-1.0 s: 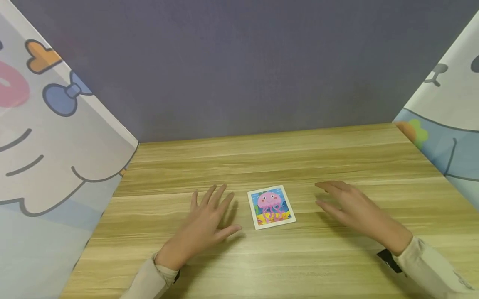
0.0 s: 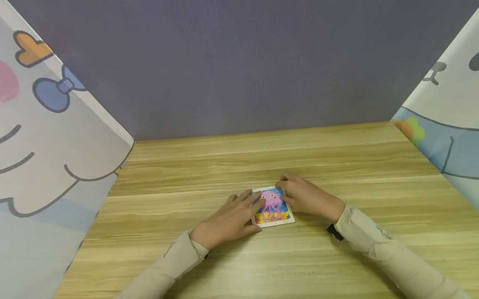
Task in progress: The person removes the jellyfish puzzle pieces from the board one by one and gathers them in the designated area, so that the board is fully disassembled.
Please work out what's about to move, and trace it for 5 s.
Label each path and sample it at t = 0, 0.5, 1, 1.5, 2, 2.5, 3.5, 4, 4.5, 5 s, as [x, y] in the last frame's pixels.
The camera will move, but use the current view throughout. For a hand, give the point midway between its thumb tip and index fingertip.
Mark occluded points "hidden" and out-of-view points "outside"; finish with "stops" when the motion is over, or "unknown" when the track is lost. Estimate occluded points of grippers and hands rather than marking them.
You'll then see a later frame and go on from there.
blue and pink corner puzzle piece (jellyfish's right cheek): [277, 194] [278, 196] [276, 195] [295, 183] [314, 174] [329, 169] [340, 177] stops
right hand: [278, 195] [279, 199] [279, 195] [299, 183] [321, 174] [336, 168] [346, 176] [345, 176] [335, 172] [300, 179]

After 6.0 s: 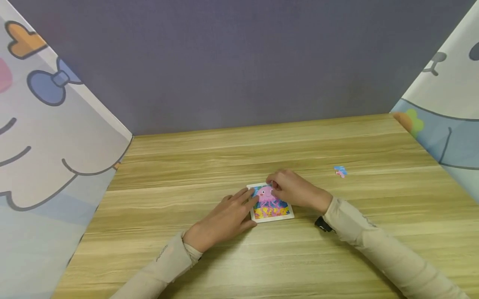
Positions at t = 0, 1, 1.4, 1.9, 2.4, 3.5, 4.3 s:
pink puzzle piece with jellyfish eyes: [266, 190] [266, 190] [266, 190] [273, 184] [286, 176] [311, 164] [319, 169]
right hand: [269, 189] [269, 190] [270, 189] [278, 183] [292, 175] [319, 163] [327, 168]

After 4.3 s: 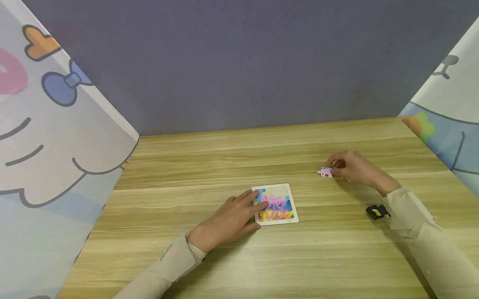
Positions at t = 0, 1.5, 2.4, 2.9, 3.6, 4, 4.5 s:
right hand: [333, 171] [325, 167] [270, 185] [261, 195] stops

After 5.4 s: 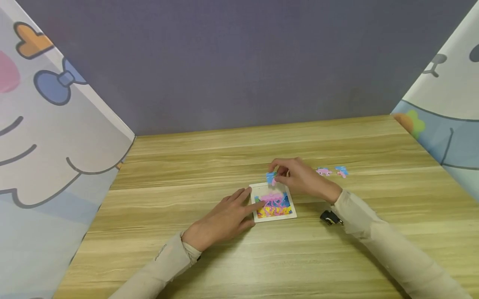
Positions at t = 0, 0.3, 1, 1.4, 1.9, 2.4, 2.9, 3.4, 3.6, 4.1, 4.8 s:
mostly blue corner puzzle piece (jellyfish's left cheek): [272, 179] [280, 175] [296, 167] [303, 165] [304, 170] stops
right hand: [273, 179] [282, 174] [300, 166] [307, 166] [308, 170] [307, 171] [307, 171] [305, 170] [303, 170] [293, 179] [282, 204]

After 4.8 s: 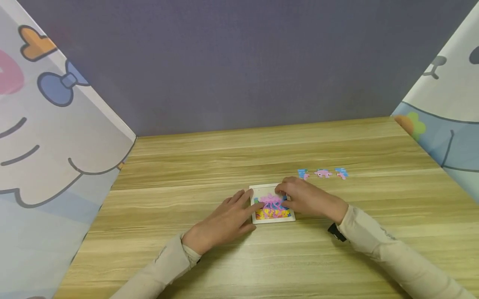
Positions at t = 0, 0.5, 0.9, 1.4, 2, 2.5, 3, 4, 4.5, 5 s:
pink and dark blue edge puzzle piece: [281, 201] [281, 201] [281, 201] [281, 200] [283, 200] [300, 195] [319, 192] [348, 190] stops
left hand: [260, 220] [269, 232] stops
right hand: [281, 205] [283, 205] [282, 205] [283, 202] [288, 200] [306, 196] [326, 192] [356, 188] [354, 187] [352, 186]

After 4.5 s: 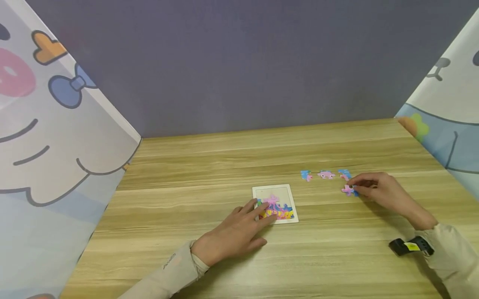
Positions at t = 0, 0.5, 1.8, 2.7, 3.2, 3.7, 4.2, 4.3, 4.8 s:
pink puzzle piece with jellyfish tentacles: [273, 203] [273, 203] [273, 203] [273, 203] [275, 202] [275, 202] [277, 201] [277, 201] [281, 196]
right hand: [357, 188] [355, 187] [332, 182] [280, 197] [279, 203] [279, 203] [279, 200] [280, 199] [283, 193]

